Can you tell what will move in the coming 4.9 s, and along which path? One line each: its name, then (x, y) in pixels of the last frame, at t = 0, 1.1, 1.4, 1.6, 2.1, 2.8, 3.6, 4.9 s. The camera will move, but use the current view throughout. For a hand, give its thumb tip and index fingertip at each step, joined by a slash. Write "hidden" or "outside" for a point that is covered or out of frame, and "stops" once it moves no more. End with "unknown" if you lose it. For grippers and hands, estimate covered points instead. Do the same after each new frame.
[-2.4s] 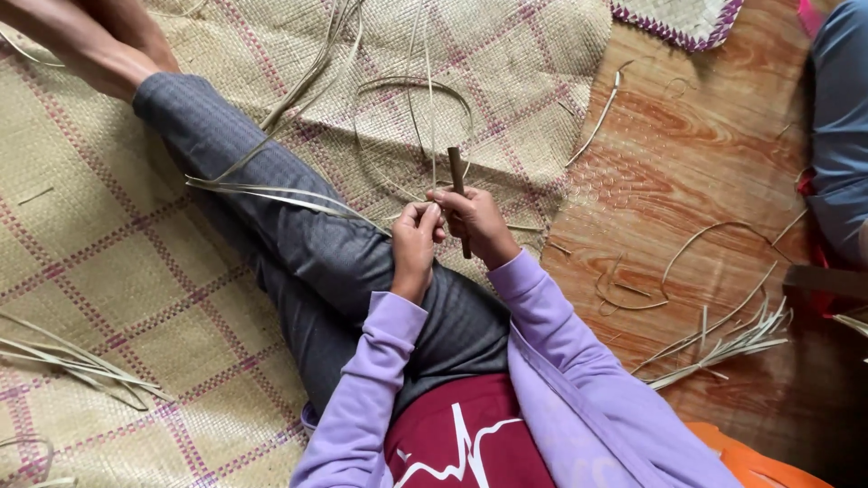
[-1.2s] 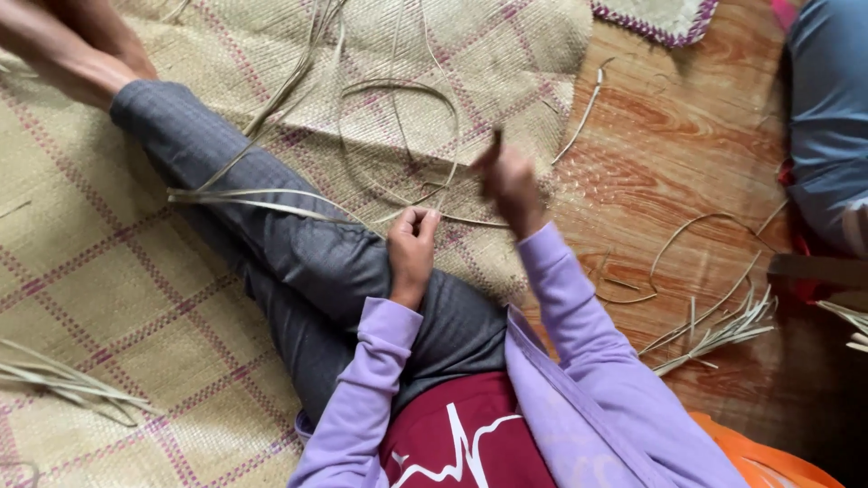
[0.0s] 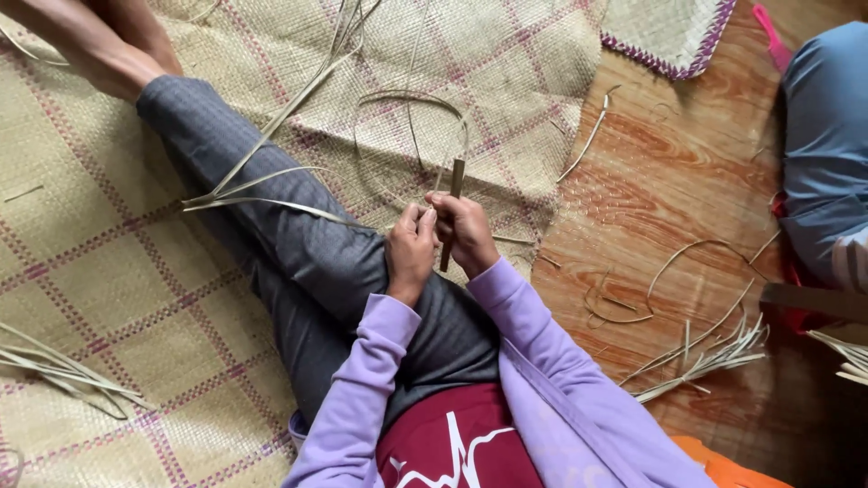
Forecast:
flat brown scraper stick: (452, 214) (487, 129) (517, 117) (567, 96) (429, 238) (484, 164) (401, 223) (408, 218)
long pale leaf split into joined strips: (312, 211) (333, 203) (321, 236) (336, 208) (331, 199) (298, 219) (324, 192) (300, 240)
left hand: (430, 212)/(436, 224) (434, 274)/(438, 283) (414, 307)/(418, 318) (390, 294)/(396, 298) (416, 251)/(416, 254) (345, 314)/(355, 321) (388, 233)/(386, 241) (404, 252)/(399, 253)
right hand: (436, 195)/(428, 195) (482, 109)/(473, 105) (518, 92)/(509, 89) (580, 60)/(568, 53) (404, 217)/(422, 231) (473, 134)/(484, 163) (377, 202)/(403, 225) (383, 198)/(400, 211)

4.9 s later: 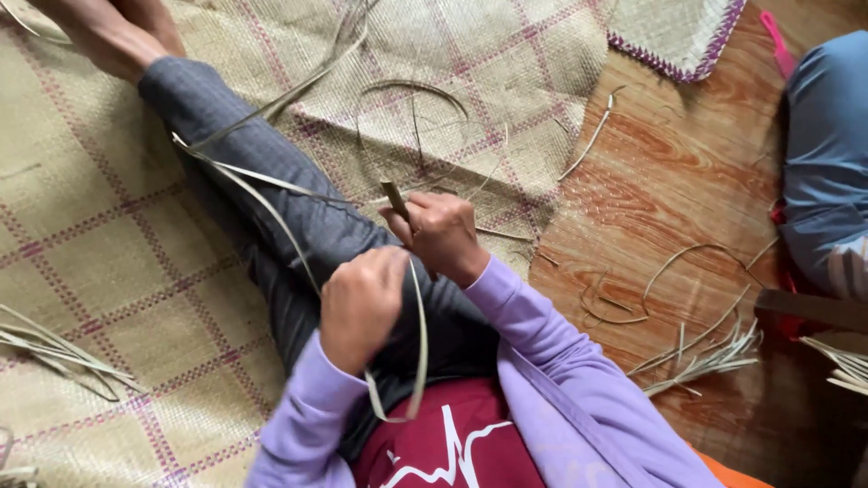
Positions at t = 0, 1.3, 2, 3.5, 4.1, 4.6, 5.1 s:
flat brown scraper stick: (408, 225) (459, 188) (419, 212) (454, 212) (448, 184) (463, 122) (492, 79)
long pale leaf split into joined strips: (298, 244) (279, 173) (285, 178) (297, 194) (289, 171) (295, 157) (290, 155)
left hand: (405, 260)/(398, 260) (142, 298)/(170, 290) (170, 255)/(200, 259) (420, 200)/(428, 204) (427, 194)/(428, 204) (433, 204)/(437, 215) (431, 231)/(431, 241)
right hand: (384, 204)/(400, 217) (443, 155)/(456, 187) (392, 188)/(423, 211) (429, 193)/(429, 197) (432, 154)/(430, 154) (456, 91)/(449, 88) (493, 46)/(479, 43)

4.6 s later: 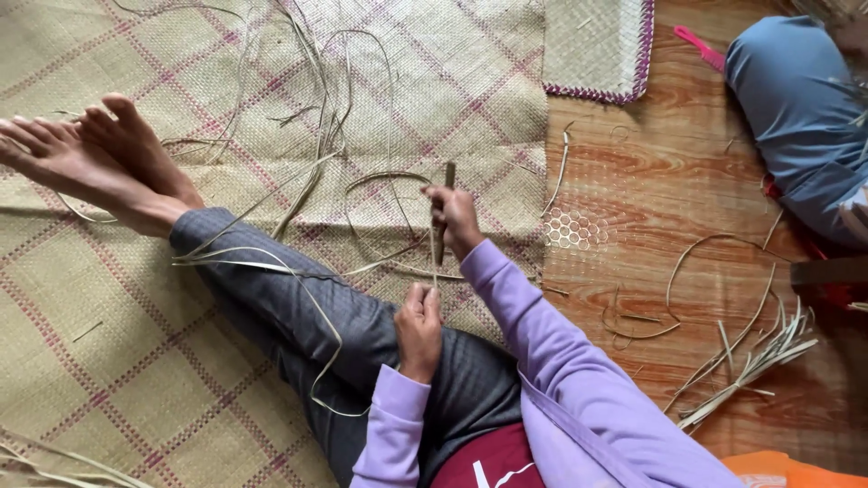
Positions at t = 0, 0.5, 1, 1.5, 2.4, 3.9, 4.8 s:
flat brown scraper stick: (443, 213) (458, 171) (440, 281) (429, 280) (439, 369) (461, 279) (462, 234)
long pale leaf split into joined strips: (309, 287) (304, 287) (303, 291) (300, 292) (287, 285) (301, 299) (323, 282)
left hand: (433, 292)/(440, 300) (437, 317)/(441, 325) (405, 271)/(414, 275) (408, 269)/(404, 266) (343, 232)/(346, 229) (420, 270)/(420, 269) (435, 290)/(437, 296)
right hand: (429, 191)/(423, 190) (449, 147)/(438, 148) (403, 263)/(407, 267) (408, 277)/(405, 280) (428, 368)/(430, 371) (449, 244)/(439, 254) (439, 202)/(461, 226)

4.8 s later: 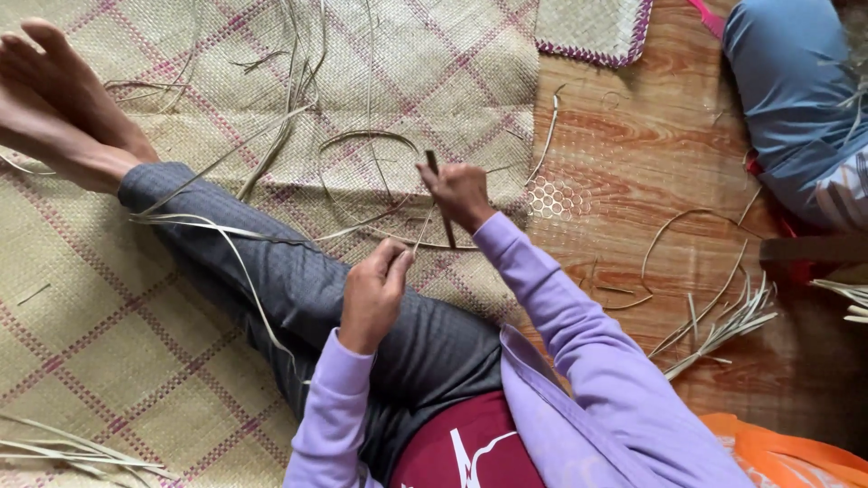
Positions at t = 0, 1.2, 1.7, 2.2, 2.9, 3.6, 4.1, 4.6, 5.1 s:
flat brown scraper stick: (441, 199) (436, 197) (488, 160) (470, 215) (445, 206) (489, 184) (396, 248) (437, 246) (468, 218)
long pale leaf split into joined strips: (292, 244) (289, 238) (297, 243) (308, 227) (321, 231) (297, 209) (282, 235) (286, 234) (291, 243)
left hand: (410, 255)/(413, 262) (385, 326)/(394, 335) (256, 269)/(271, 269) (394, 231)/(391, 232) (434, 273)/(433, 279) (342, 256)/(336, 247) (381, 246)/(384, 257) (307, 275)/(307, 284) (110, 315)/(123, 324)
right hand: (418, 164)/(441, 191) (417, 165)/(438, 190) (479, 123)/(492, 153) (477, 173)/(462, 201) (424, 170)/(443, 198) (484, 166)/(469, 176) (390, 235)/(391, 257) (426, 203)/(429, 233) (472, 168)/(479, 197)

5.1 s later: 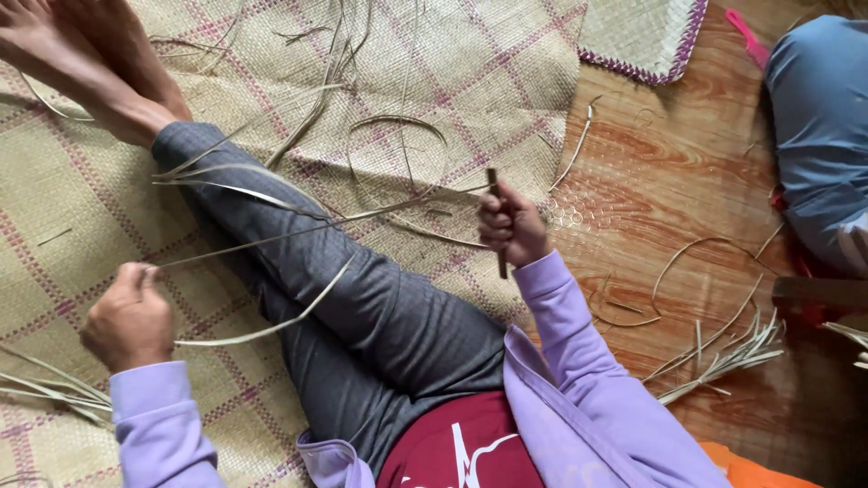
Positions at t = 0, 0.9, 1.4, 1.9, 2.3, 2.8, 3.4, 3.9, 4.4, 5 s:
flat brown scraper stick: (498, 224) (423, 247) (440, 253) (413, 251) (426, 253) (462, 321) (503, 228) (554, 240) (508, 222) (419, 223)
long pale leaf split into joined strips: (319, 225) (316, 207) (310, 218) (315, 221) (312, 221) (314, 223) (311, 222) (310, 190) (316, 200) (329, 220)
left hand: (133, 270)/(144, 281) (386, 246)/(383, 254) (257, 231)/(252, 223) (397, 222)/(397, 225) (386, 196)/(388, 204) (368, 198)/(372, 207) (375, 199)/(377, 209) (366, 198)/(365, 204) (366, 201)/(368, 206) (397, 199)/(398, 206)
right hand: (508, 174)/(512, 205) (418, 227)/(425, 256) (443, 210)/(435, 243) (417, 220)/(412, 249) (423, 235)/(423, 271) (459, 318)/(453, 331) (503, 186)/(509, 223) (553, 198)/(545, 210) (520, 172)/(505, 205) (420, 203)/(418, 234)

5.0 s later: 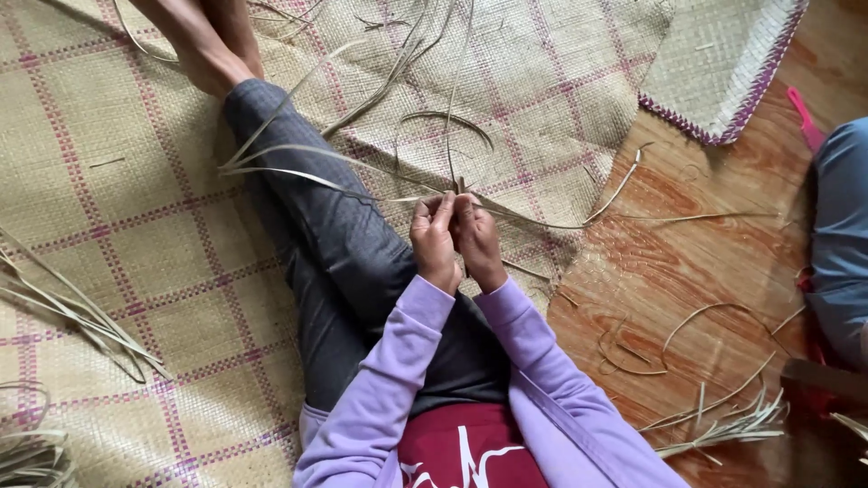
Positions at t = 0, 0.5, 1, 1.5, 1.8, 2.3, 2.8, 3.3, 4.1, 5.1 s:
flat brown scraper stick: (464, 217) (503, 226) (451, 214) (546, 261) (495, 228) (472, 231) (514, 260) (470, 242) (514, 280) (584, 238)
long pale leaf split into joined strips: (380, 197) (400, 180) (404, 174) (397, 161) (417, 159) (409, 174) (400, 176) (398, 183) (363, 175) (338, 153)
left hand: (449, 190)/(448, 197) (382, 170)/(381, 173) (419, 165)/(416, 174) (329, 116)/(326, 124) (468, 188)/(467, 176) (477, 194)/(471, 189) (319, 131)/(312, 137) (454, 212)/(458, 204) (268, 122)/(270, 131) (417, 175)/(427, 178)
right hand: (469, 198)/(460, 228) (525, 182)/(499, 207) (458, 182)/(446, 216) (579, 230)/(551, 256) (525, 190)/(498, 215) (489, 191)/(472, 220) (544, 226)/(517, 254) (485, 194)/(465, 227) (541, 255)/(518, 285) (572, 224)/(583, 192)

